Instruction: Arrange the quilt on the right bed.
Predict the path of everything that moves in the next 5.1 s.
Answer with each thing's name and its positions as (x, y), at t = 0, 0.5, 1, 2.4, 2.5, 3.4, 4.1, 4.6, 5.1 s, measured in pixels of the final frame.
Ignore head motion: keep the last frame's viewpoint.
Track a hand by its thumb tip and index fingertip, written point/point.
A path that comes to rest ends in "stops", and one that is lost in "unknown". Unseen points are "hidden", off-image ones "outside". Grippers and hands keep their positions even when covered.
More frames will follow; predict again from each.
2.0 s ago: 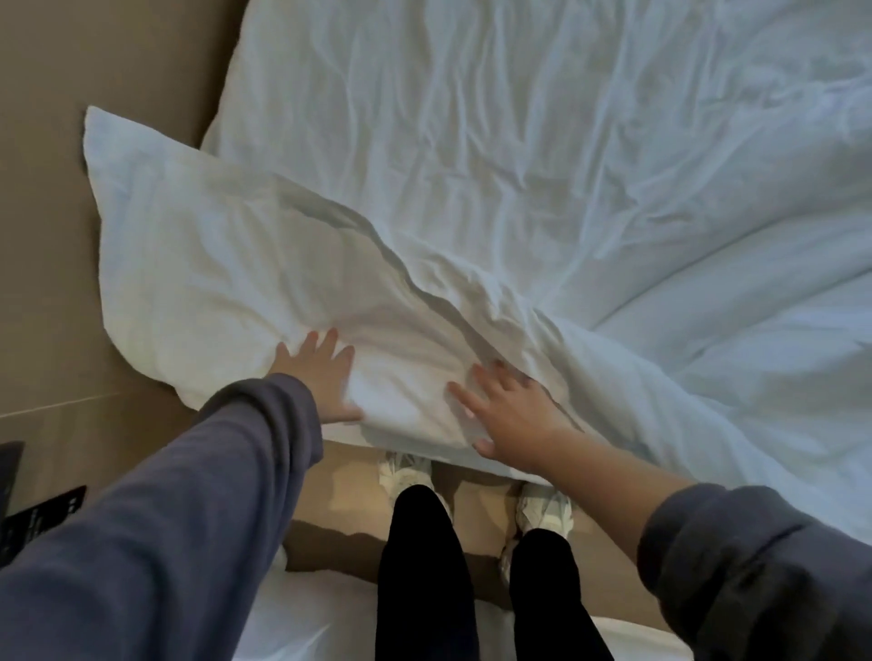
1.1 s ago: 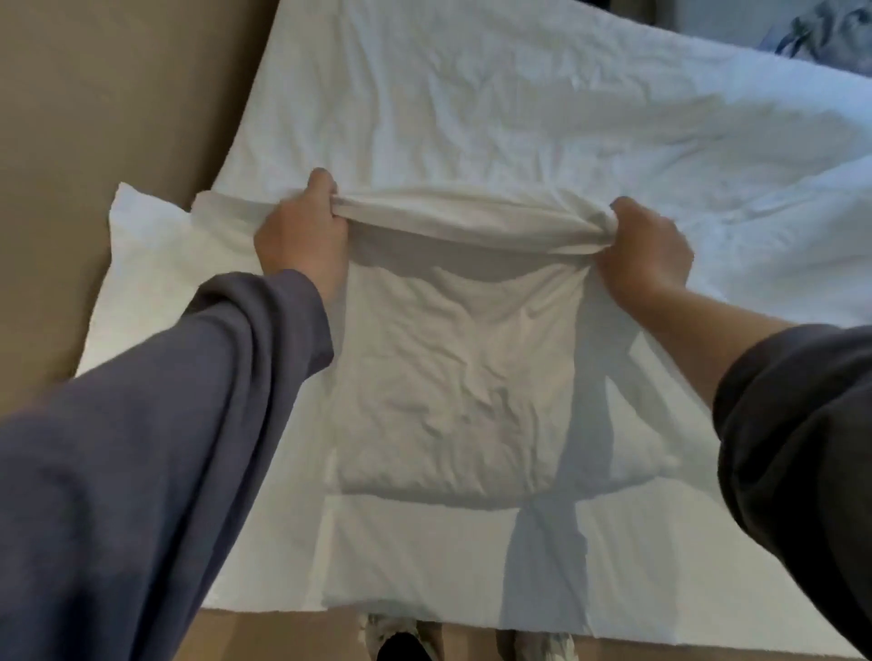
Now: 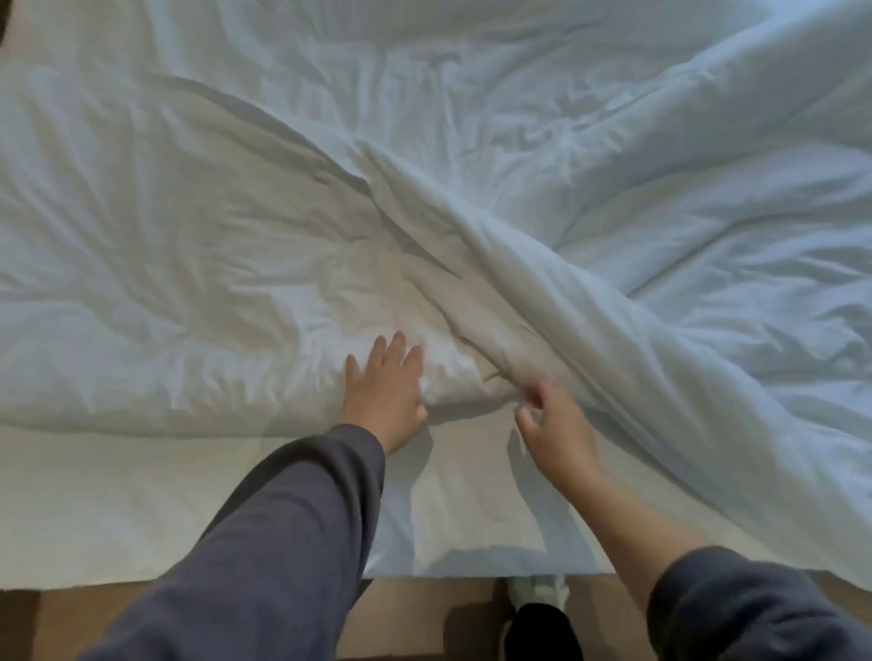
white quilt: (504, 218) (610, 265) (617, 229) (808, 271) (822, 258) outside outside outside outside
left hand: (419, 398)/(415, 342) (480, 380)/(495, 359) (534, 449)/(534, 390) (790, 414)/(779, 401) (816, 405)/(805, 393) outside outside outside outside
right hand: (525, 408)/(525, 388) (711, 369)/(719, 379) (781, 293)/(799, 258) outside outside outside outside outside outside

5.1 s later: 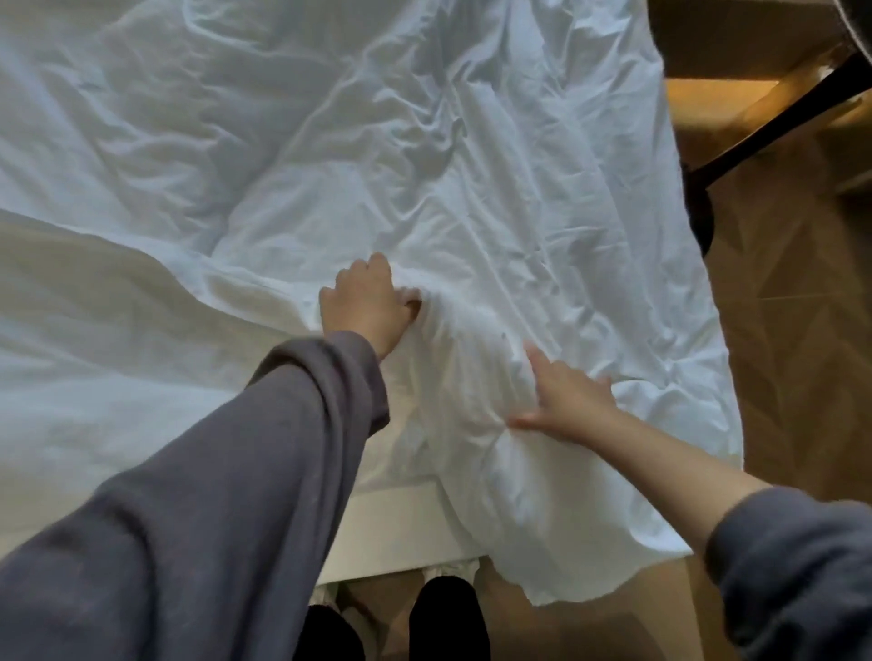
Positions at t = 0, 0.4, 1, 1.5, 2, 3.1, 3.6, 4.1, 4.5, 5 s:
white quilt: (354, 238) (347, 235) (368, 263) (360, 215) (367, 237) (450, 236) (452, 244) (446, 248) (418, 264) (355, 214)
left hand: (404, 289)/(383, 282) (434, 356)/(426, 351) (433, 380)/(434, 362) (491, 314)/(480, 295) (471, 387)/(463, 347) (625, 369)/(620, 304) (575, 362)/(592, 349) (568, 433)/(577, 376) (488, 455)/(502, 388) (300, 254)/(287, 190)
right hand: (509, 415)/(528, 350) (547, 253)/(543, 241) (566, 431)/(536, 390) (639, 185)/(651, 151) (576, 364)/(553, 352) (763, 231)/(751, 238) (737, 354)/(719, 377) (743, 349)/(701, 382) (703, 386)/(732, 421) (482, 240)/(484, 171)

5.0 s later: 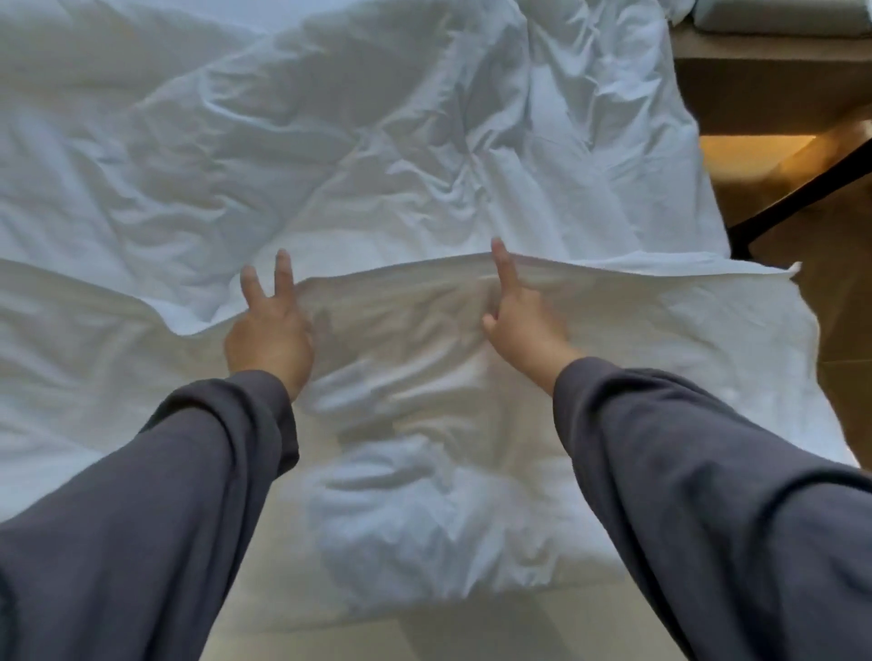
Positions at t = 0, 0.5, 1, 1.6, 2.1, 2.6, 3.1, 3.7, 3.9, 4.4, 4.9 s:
white quilt: (354, 286) (321, 269) (222, 314) outside outside outside outside outside outside outside outside
left hand: (294, 327)/(283, 261) (297, 301)/(264, 249) (225, 441)/(225, 392) outside outside outside outside outside outside outside outside
right hand: (496, 313)/(497, 239) (408, 306)/(429, 255) (388, 427)/(410, 383) (21, 395)/(39, 334) outside outside outside outside outside (68, 588)/(81, 533) outside/(13, 649)

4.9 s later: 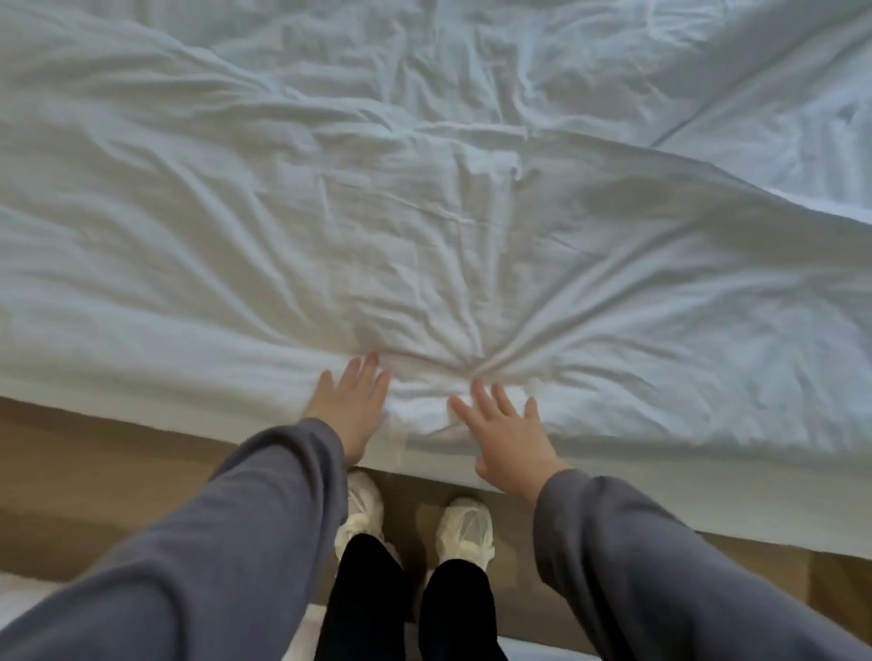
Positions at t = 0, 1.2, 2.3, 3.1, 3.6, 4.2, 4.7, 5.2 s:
white quilt: (422, 204) (710, 272) (753, 232) (741, 231) (697, 217) (394, 126) outside outside
left hand: (353, 424)/(384, 361) (776, 429)/(752, 423) (763, 255)/(753, 249) (787, 317)/(786, 274) (681, 294)/(645, 270) (347, 165)/(312, 110) outside outside
right hand: (485, 449)/(455, 389) outside outside outside (743, 308)/(748, 269) (392, 149)/(411, 102) outside outside

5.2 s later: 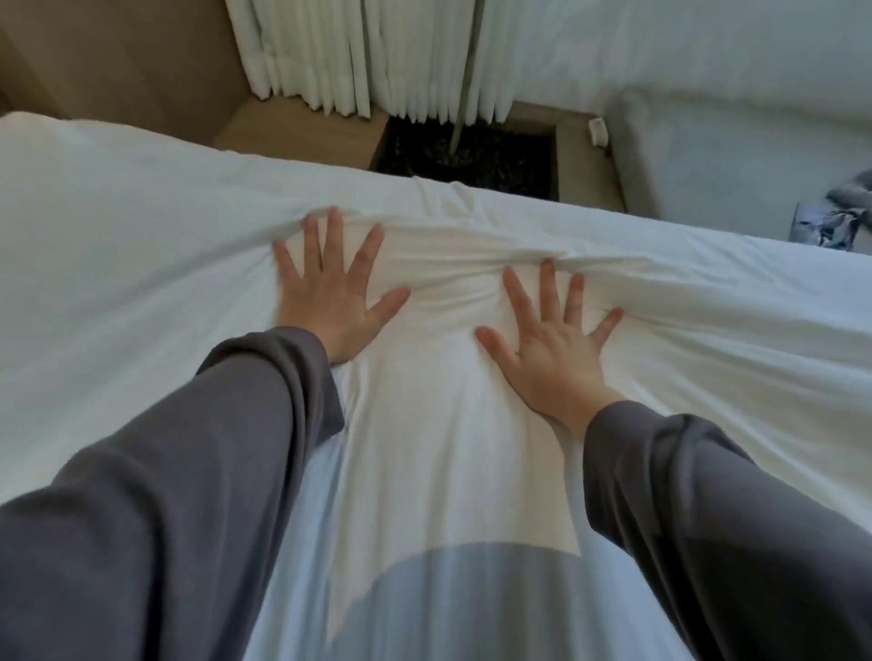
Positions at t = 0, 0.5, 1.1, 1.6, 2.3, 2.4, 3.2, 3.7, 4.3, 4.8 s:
white quilt: (463, 463) (466, 429) (467, 571) outside hidden hidden hidden hidden hidden hidden
left hand: (405, 286)/(374, 222) (380, 258)/(358, 216) (315, 462)/(315, 421) outside unknown
right hand: (482, 327)/(511, 269) (509, 306)/(548, 241) (543, 438)/(561, 417) outside unknown

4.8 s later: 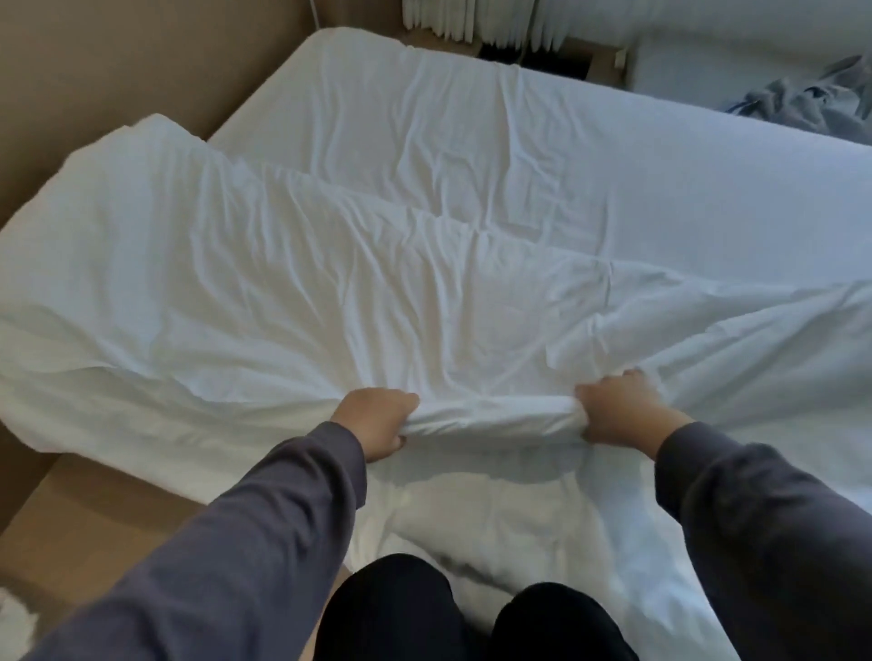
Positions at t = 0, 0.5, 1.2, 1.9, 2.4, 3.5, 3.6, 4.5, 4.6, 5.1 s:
white quilt: (477, 368) (578, 408) (691, 403) (792, 456) outside outside outside outside outside outside
left hand: (406, 425)/(401, 416) (416, 581)/(432, 520) (763, 520)/(727, 465) (844, 632)/(829, 583) outside outside outside outside outside outside
right hand: (583, 424)/(579, 402) (644, 612)/(608, 541) outside/(842, 394) outside outside outside outside outside outside outside

